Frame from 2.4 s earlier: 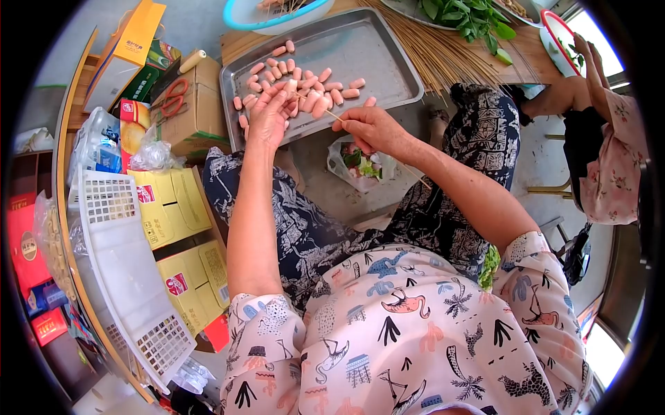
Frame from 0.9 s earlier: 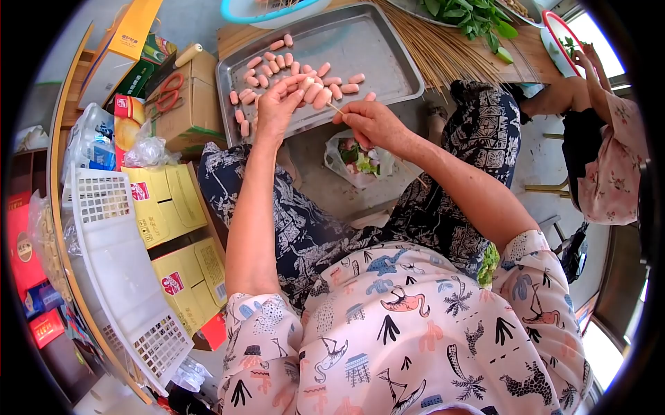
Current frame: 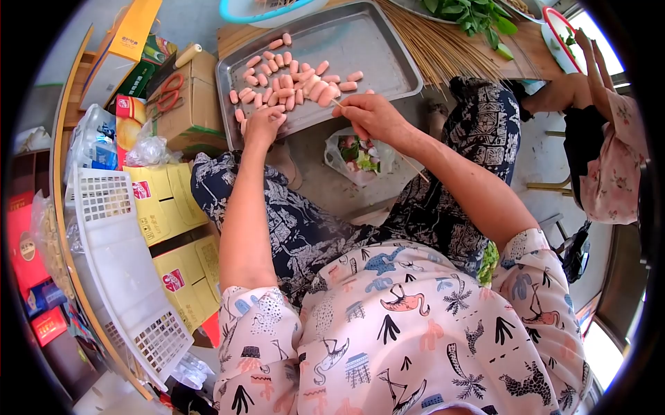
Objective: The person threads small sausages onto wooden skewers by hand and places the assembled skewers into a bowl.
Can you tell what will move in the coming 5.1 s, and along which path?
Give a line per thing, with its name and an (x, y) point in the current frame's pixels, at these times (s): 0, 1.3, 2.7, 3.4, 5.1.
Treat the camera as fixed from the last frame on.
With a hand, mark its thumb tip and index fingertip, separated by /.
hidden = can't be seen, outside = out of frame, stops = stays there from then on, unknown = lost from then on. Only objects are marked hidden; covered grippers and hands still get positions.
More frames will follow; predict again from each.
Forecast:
wooden skewer with sausages: (336, 103) (328, 111) stops
small pink sausage: (311, 85) (302, 97) stops
small pink sausage: (279, 109) (279, 88) stops
left hand: (278, 117)/(279, 112) (272, 89)/(279, 87) stops
right hand: (345, 110)/(338, 118) (341, 121)/(336, 130) stops

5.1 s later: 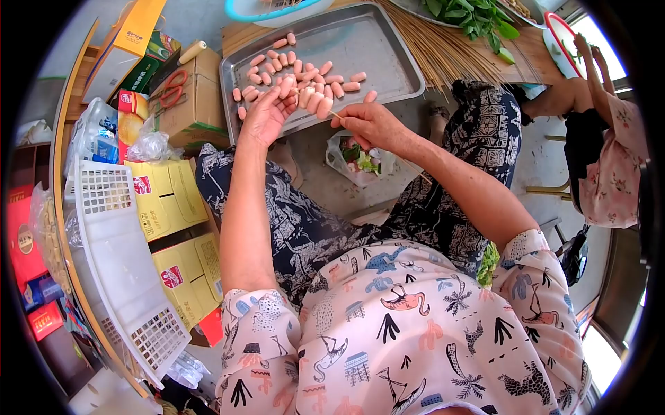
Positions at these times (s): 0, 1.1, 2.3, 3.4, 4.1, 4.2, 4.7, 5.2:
wooden skewer with sausages: (331, 113) (333, 109) (333, 107) (373, 62) (263, 10) (262, 4) outside outside
small pink sausage: (306, 98) (306, 91) (308, 88) (375, 24) outside outside outside hidden
small pink sausage: (286, 88) (298, 86) (299, 82) (374, 16) outside outside outside hidden
left hand: (277, 87)/(287, 84) (291, 84)/(299, 79) (310, 86)/(311, 74) (399, 156)/(398, 144) (271, 40)/(276, 35) (264, 24)/(268, 20) (274, 8)/(273, 8) (256, 61)/(255, 52)
right hand: (344, 122)/(339, 130) (342, 118)/(336, 125) (340, 115)/(337, 124) (378, 63)/(363, 65) (375, 79)/(362, 81) (374, 79)/(359, 78) (376, 77)/(361, 81) (354, 86)/(325, 71)

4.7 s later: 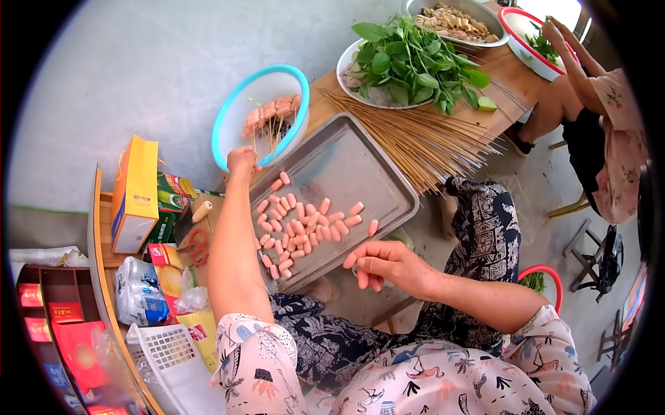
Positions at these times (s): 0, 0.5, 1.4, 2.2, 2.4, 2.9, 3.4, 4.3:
thin wooden skewer: hidden hidden hidden hidden (448, 151) (434, 177) (317, 303) (350, 226)
left hand: (257, 155)/(256, 153) (261, 235)/(256, 223) (279, 265)/(276, 256) (279, 253)/(281, 251) (280, 255)/(281, 252) (276, 251)/(275, 244) (250, 255)/(262, 244) (318, 227)/(318, 216)
right hand: (361, 262)/(351, 268) (331, 359)/(310, 351) (457, 203)/(444, 197) (458, 172)/(459, 171) (455, 168)/(458, 167) (448, 189)/(454, 198) (360, 319)/(362, 321) (345, 218)/(339, 222)

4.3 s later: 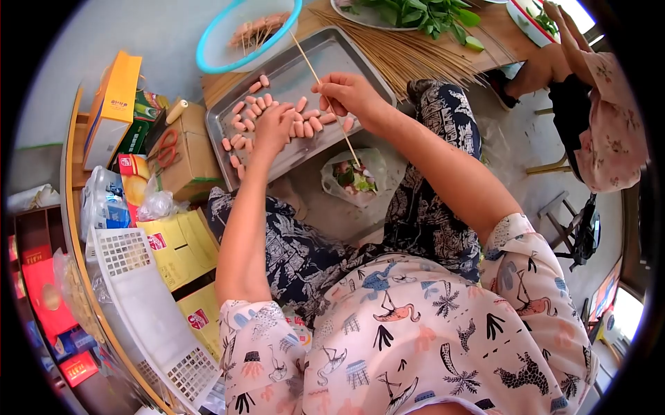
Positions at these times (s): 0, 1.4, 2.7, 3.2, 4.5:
thin wooden skewer: (325, 98) (309, 147) (307, 148) (310, 147) (325, 141)
small pink sausage: (290, 112) (243, 121) (246, 119) (256, 119) (285, 118)
left hand: (291, 115)/(293, 106) (234, 124)/(242, 118) (238, 124)/(242, 118) (247, 122)/(251, 116) (292, 153)/(283, 155)
right hand: (320, 87)/(315, 93) (309, 146)/(306, 154) (306, 148)/(303, 155) (306, 147)/(303, 152) (313, 134)/(309, 140)

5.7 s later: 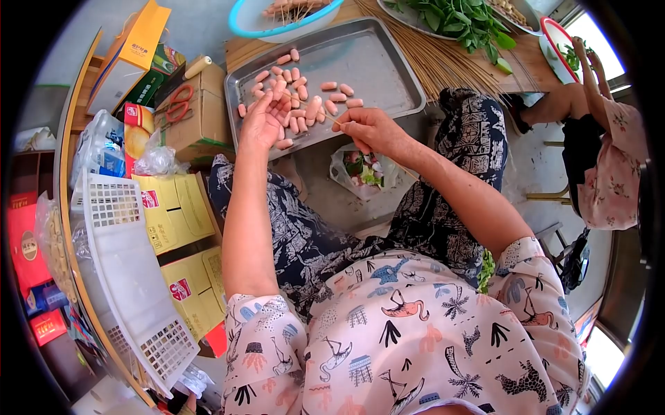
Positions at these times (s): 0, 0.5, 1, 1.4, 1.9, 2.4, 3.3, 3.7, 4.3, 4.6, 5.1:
thin wooden skewer: (347, 131) (347, 130) (347, 130) (349, 125) (353, 125) (356, 125) (361, 121) (355, 127) stops
small pink sausage: (313, 108) (314, 108) (314, 105) (315, 99) (318, 99) (322, 98) (329, 92) (320, 101) stops
small pink sausage: (279, 90) (281, 90) (287, 89) (306, 95) (309, 94) (313, 94) (320, 86) (312, 98) stops
small pink sausage: hidden hidden hidden hidden hidden hidden (287, 109) (284, 91) stops
left hand: (270, 91)/(276, 92) (273, 91)/(277, 92) (278, 92)/(283, 89) (295, 93)/(303, 91) (288, 141)/(285, 135) (288, 136)/(280, 132) (298, 124)/(297, 118) (282, 96)/(286, 92) (281, 92)/(283, 86) stops

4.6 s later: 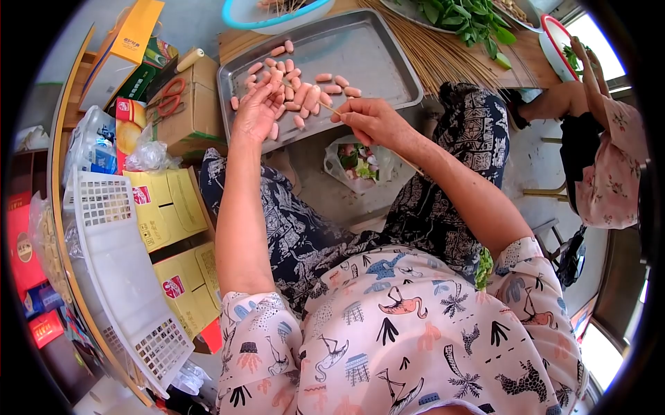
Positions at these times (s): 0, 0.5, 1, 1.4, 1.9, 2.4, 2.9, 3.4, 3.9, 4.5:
small pink sausage: (312, 98) (312, 98) (312, 98) (311, 97) (312, 96) (308, 94) (308, 95) (310, 95) (318, 90) (324, 90)
small pink sausage: (302, 94) (303, 94) (303, 93) (302, 93) (303, 92) (300, 89) (300, 90) (301, 90) (308, 85) (316, 84)
small pink sausage: (276, 81) (280, 80) (283, 80) (284, 78) (290, 82) (292, 82) (292, 83) (294, 83) (301, 82) (309, 80)
left hand: (273, 83)/(273, 76) (277, 85)/(277, 76) (278, 85)/(279, 75) (280, 84)/(275, 73) (288, 87)/(280, 71) (296, 83)/(312, 73) (298, 85)/(313, 75) (300, 86)/(312, 77) (295, 84)/(307, 84) (298, 121)/(297, 111)

